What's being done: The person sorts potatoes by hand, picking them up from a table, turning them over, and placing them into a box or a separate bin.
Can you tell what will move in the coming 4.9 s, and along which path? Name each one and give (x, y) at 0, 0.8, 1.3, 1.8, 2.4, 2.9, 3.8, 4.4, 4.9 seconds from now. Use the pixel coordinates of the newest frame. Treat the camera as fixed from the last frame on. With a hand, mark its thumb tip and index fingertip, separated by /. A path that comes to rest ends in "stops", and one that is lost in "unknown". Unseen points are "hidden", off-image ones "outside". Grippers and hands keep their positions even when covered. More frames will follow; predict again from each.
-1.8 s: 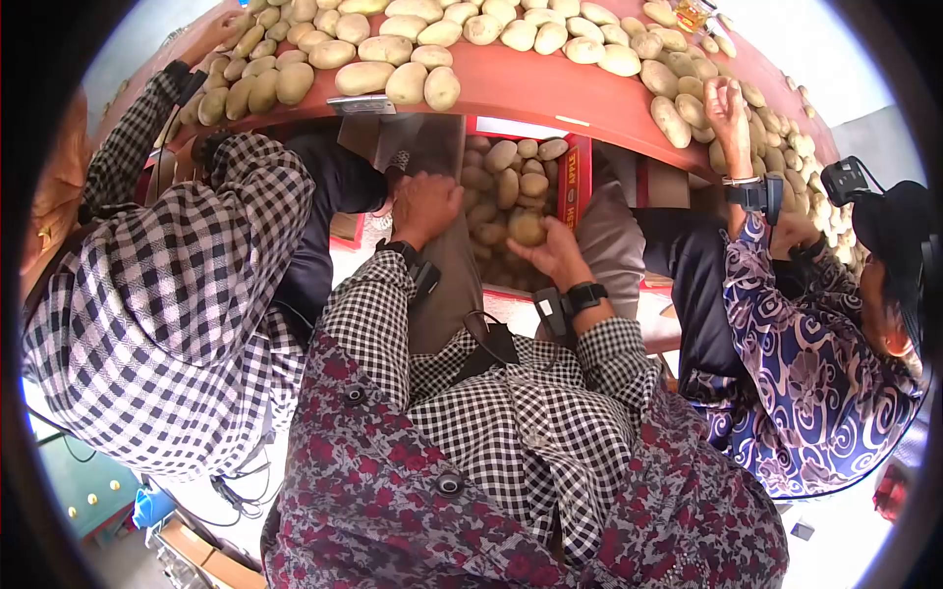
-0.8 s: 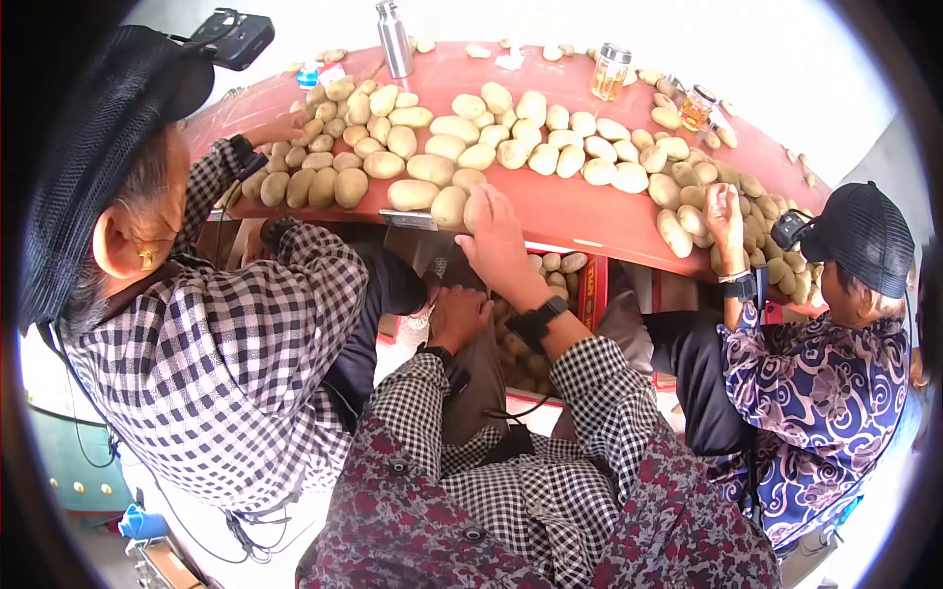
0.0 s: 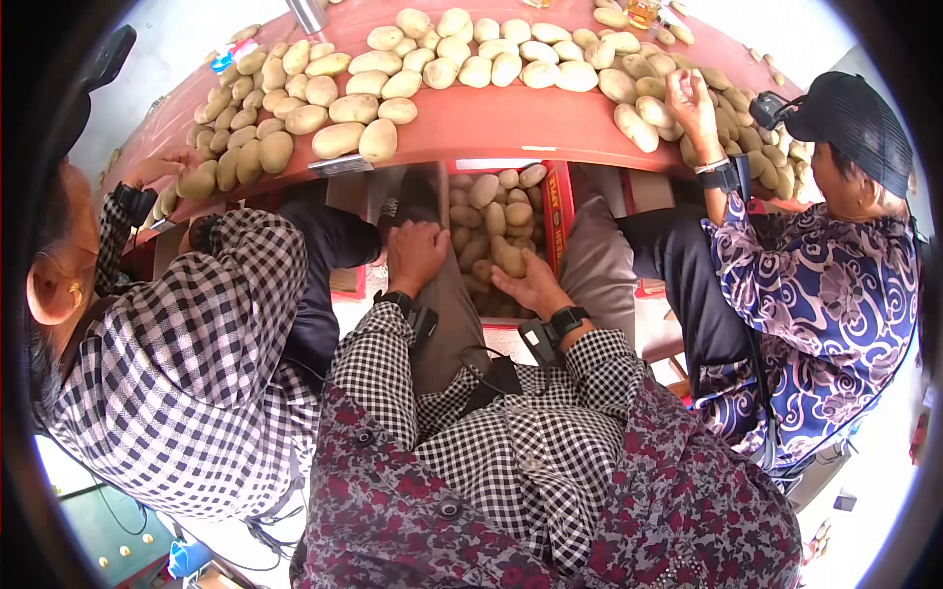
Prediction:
plump oval potato: (379, 140) (379, 140) (384, 131) (406, 138) hidden hidden hidden hidden hidden
small oval potato: (398, 110) (398, 110) (398, 110) (398, 110) (398, 110) (383, 115) (466, 179) hidden hidden
left hand: (445, 232)/(433, 237) (442, 240)/(435, 239) (398, 157)/(404, 121) (424, 144)/(412, 115) (446, 165)/(441, 149) (417, 127)/(398, 99) (467, 207)/(472, 199) (430, 109)/(416, 75) (424, 97)/(414, 84)
right hand: (523, 244)/(507, 247) (518, 247)/(508, 250) (532, 260)/(522, 265) (535, 260)/(527, 264) (533, 263)/(524, 266) (529, 263)/(520, 267) (526, 262)/(518, 266) stops

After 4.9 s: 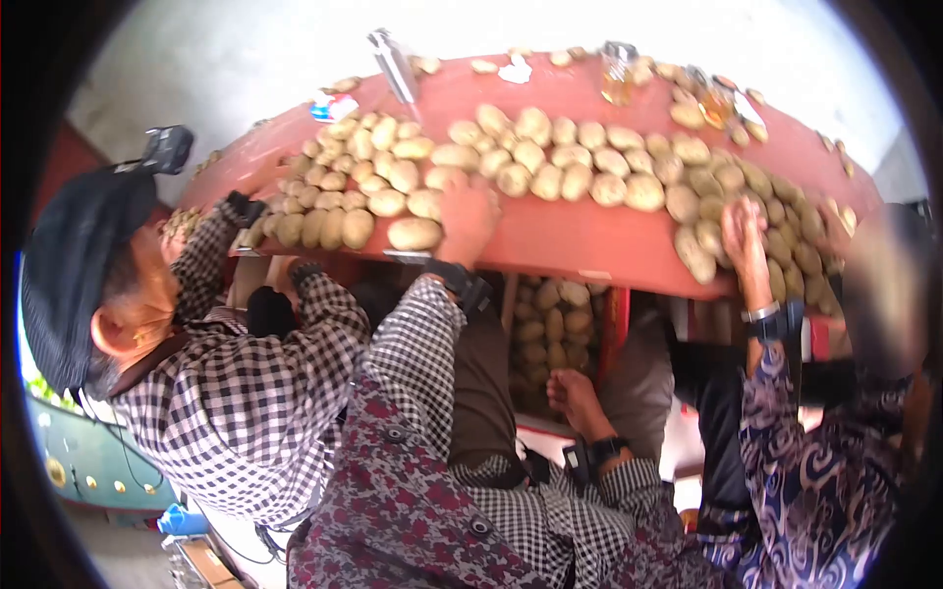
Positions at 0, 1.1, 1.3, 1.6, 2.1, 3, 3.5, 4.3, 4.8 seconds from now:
pale round potato: (609, 190) (609, 190) (609, 190) (609, 190) (609, 190) (602, 183) (565, 289) hidden hidden
left hand: (491, 203)/(482, 188) (494, 278)/(492, 266) (470, 256)/(457, 238) (435, 235)/(403, 213) (446, 242)/(421, 214) (483, 257)/(485, 234) (479, 264)/(484, 232) (486, 262)/(488, 229) (498, 228)/(495, 230)
right hand: (562, 372)/(553, 375) (561, 375)/(552, 376) (562, 376)/(552, 377) (561, 376)/(553, 378) (561, 379)/(554, 382) (590, 199)/(598, 172) (581, 276)/(563, 275) (571, 241)/(578, 229) (556, 183)/(565, 158)

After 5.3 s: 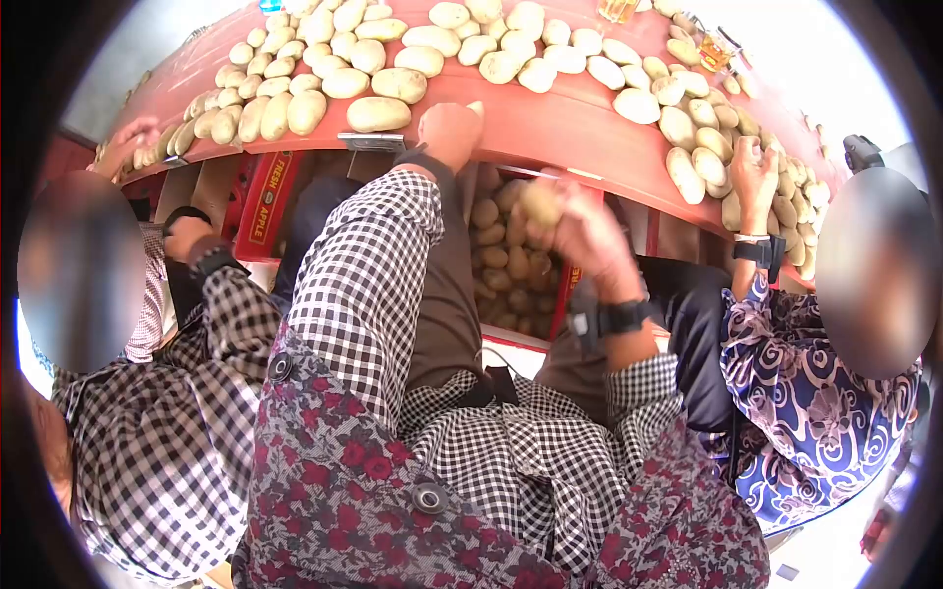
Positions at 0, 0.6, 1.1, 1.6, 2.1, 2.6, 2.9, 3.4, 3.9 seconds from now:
blemished round potato: (500, 66) (500, 66) (500, 66) (511, 80) (539, 102) stops
pale yellow potato: (538, 75) (538, 75) (547, 89) (557, 103) (567, 118) (535, 269) (554, 249) stops
left hand: (453, 150)/(461, 119) (449, 150)/(459, 121) (463, 123)/(461, 120) (467, 120)/(463, 122) (460, 125)/(459, 120) (446, 149)/(456, 120) stops
right hand: (561, 194)/(544, 176) (537, 169)/(530, 164) (500, 86)/(502, 50) (516, 93)/(522, 63) (568, 105)/(562, 94) (548, 267)/(532, 257) (524, 269)/(511, 266) (525, 256)/(522, 259) (544, 258)/(570, 248)

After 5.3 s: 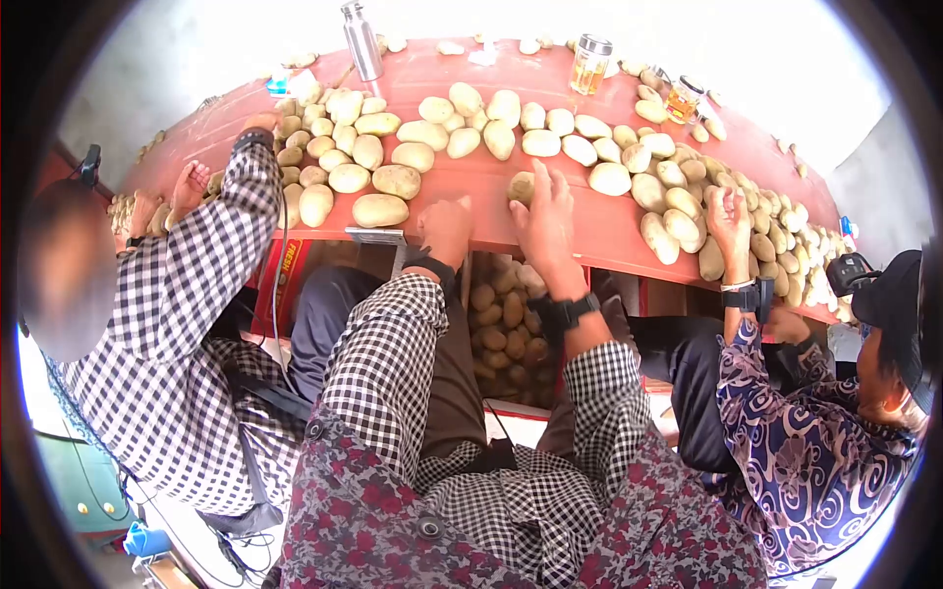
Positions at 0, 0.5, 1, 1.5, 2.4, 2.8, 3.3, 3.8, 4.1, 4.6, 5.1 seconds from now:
blemished round potato: (523, 188) (498, 301) hidden hidden hidden hidden hidden hidden hidden hidden hidden
large pale potato: (610, 178) (610, 178) (610, 178) (610, 178) (610, 198) (543, 317) hidden hidden hidden hidden hidden
tan potato: (635, 158) (635, 158) (635, 158) (635, 158) (635, 158) (635, 158) (635, 158) (635, 158) (641, 156) (650, 152) (619, 135)
right hand: (519, 200)/(536, 163) (515, 293)/(496, 291) (559, 306)/(544, 304) (555, 246)/(562, 233) (590, 215)/(607, 191) (560, 286)/(537, 296) (547, 276)/(538, 277) (606, 165)/(629, 138) (591, 162)/(603, 140) (634, 161)/(637, 150) (635, 121)/(615, 130)

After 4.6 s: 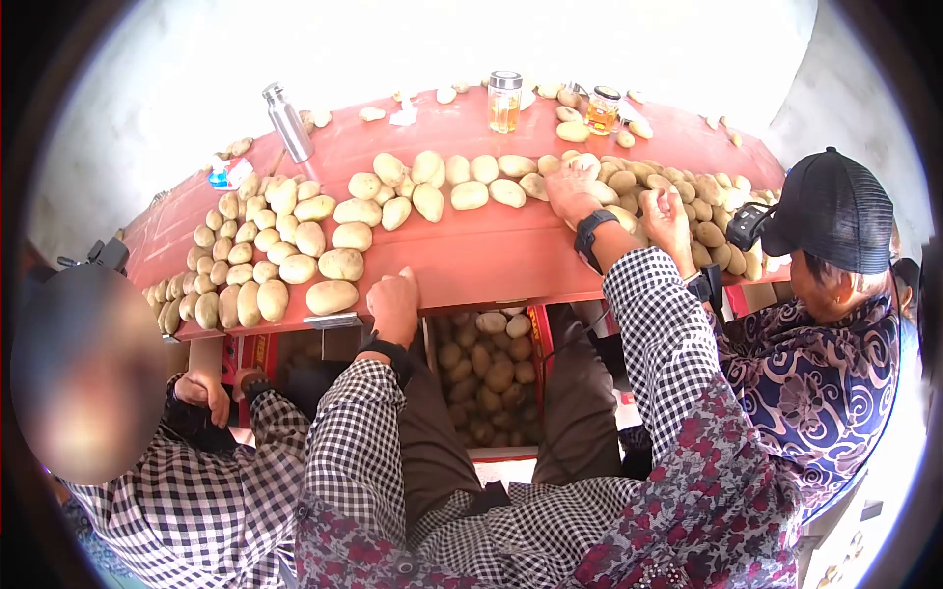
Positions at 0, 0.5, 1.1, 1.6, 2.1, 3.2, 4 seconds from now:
tan potato: (567, 177) (528, 169) hidden hidden hidden hidden hidden
slender pale potato: (535, 186) (535, 186) (535, 186) (535, 186) (534, 182) (491, 317) hidden
right hand: (555, 190)/(556, 178) (541, 151)/(525, 165) (505, 354)/(499, 366) (509, 230)/(517, 210) (530, 188)/(531, 172) (510, 319)/(499, 324) (491, 206)/(503, 177)

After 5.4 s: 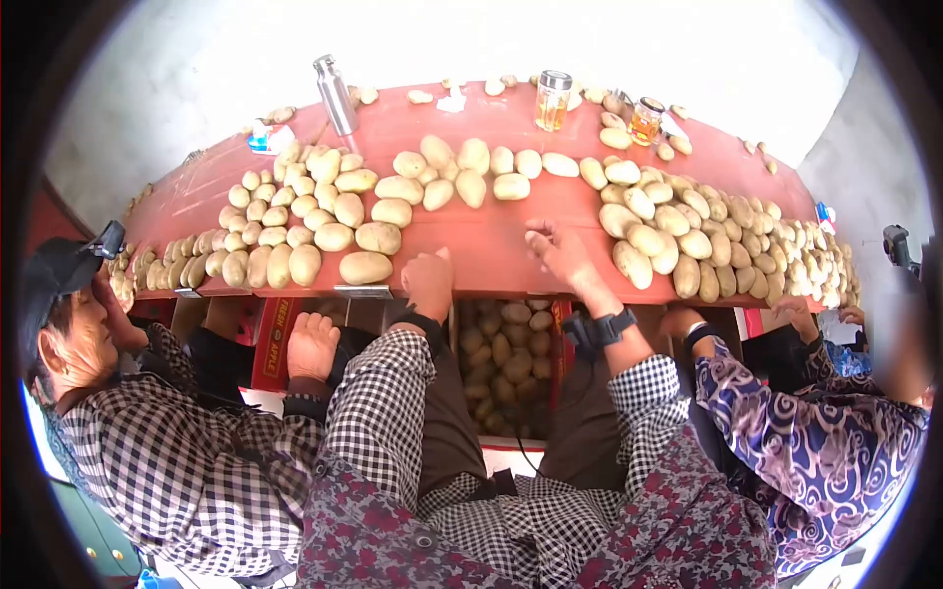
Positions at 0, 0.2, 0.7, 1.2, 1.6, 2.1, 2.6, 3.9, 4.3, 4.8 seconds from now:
long pale potato: (560, 165) (560, 165) (554, 157) (553, 170) (536, 221) hidden hidden hidden hidden hidden
small pale round potato: (528, 163) (528, 163) (528, 163) (528, 163) (528, 163) (528, 163) (528, 163) (523, 337) hidden hidden
right hand: (528, 239)/(528, 232) (530, 199)/(539, 180) (546, 166)/(545, 147) (544, 185)/(545, 172) (532, 229)/(538, 216) (518, 348)/(503, 357) (526, 220)/(525, 213) (540, 317)/(511, 327) (522, 349)/(507, 357) (519, 234)/(530, 214)

